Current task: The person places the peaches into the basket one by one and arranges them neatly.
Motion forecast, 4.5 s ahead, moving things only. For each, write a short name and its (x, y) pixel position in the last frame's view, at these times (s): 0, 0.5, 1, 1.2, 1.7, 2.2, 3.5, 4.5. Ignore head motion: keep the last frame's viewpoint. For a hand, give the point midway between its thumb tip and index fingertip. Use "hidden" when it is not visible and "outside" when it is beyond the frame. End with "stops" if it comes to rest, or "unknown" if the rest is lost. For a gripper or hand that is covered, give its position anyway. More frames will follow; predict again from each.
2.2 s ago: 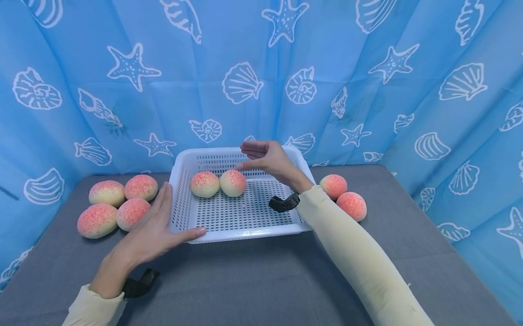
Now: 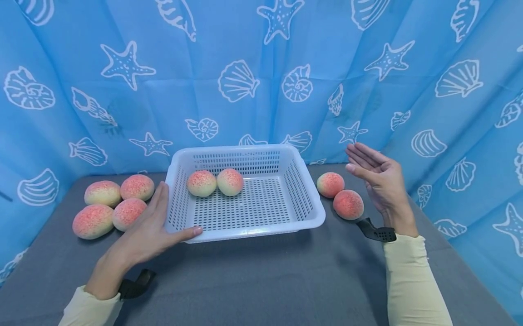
pink and yellow peach: (348, 205) (348, 205) (348, 205) (348, 205) (348, 204) (348, 203) (365, 181) (330, 163)
right hand: (356, 155) (358, 167) (362, 185) (359, 190) (354, 200) (353, 201) (368, 178) (332, 160)

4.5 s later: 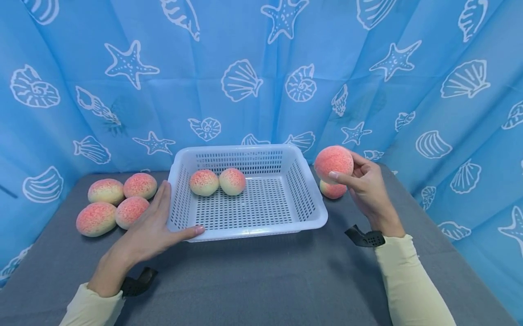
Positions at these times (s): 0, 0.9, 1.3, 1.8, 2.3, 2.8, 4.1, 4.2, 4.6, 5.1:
pink and yellow peach: (333, 165) (268, 140) (263, 152) (259, 166) (257, 174) (257, 177) stops
right hand: (335, 162) (269, 138) (263, 151) (257, 167) (258, 174) (257, 175) (261, 185) (260, 184) (260, 184) (264, 174)

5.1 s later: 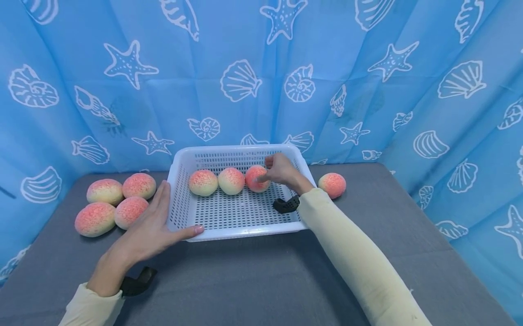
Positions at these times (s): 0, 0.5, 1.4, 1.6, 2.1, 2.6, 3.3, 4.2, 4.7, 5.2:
pink and yellow peach: (332, 186) (332, 186) (332, 186) (332, 186) (332, 186) (332, 186) (331, 185) (337, 181) (346, 158) (321, 158)
right hand: (263, 173) (263, 159) (279, 176) (289, 171) (341, 156) (341, 168) (337, 180) (341, 174) (349, 152) (324, 153)

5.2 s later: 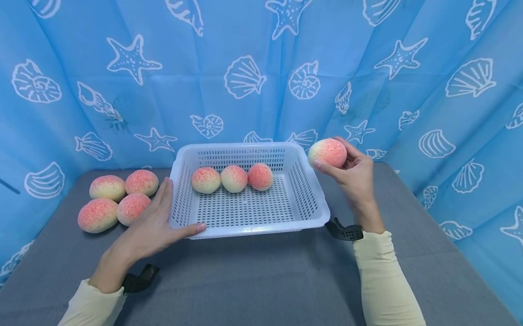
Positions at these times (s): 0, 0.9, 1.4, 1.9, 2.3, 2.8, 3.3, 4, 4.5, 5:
pink and yellow peach: (327, 155) (280, 177) (284, 181) (281, 189) stops
right hand: (329, 150) (279, 173) (282, 177) (279, 188) (282, 185) (287, 186) (288, 183) (304, 172) (318, 187) (317, 198)

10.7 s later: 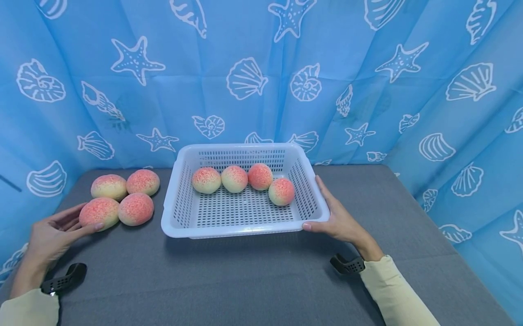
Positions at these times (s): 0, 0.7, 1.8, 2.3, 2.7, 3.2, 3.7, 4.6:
large pink and yellow peach: (99, 214) (99, 215) (137, 184) (226, 170) (261, 179) (265, 187) (281, 203) (275, 211)
left hand: (98, 214) (97, 214) (136, 183) (227, 169) (264, 178) (267, 183) (281, 198) (276, 212)

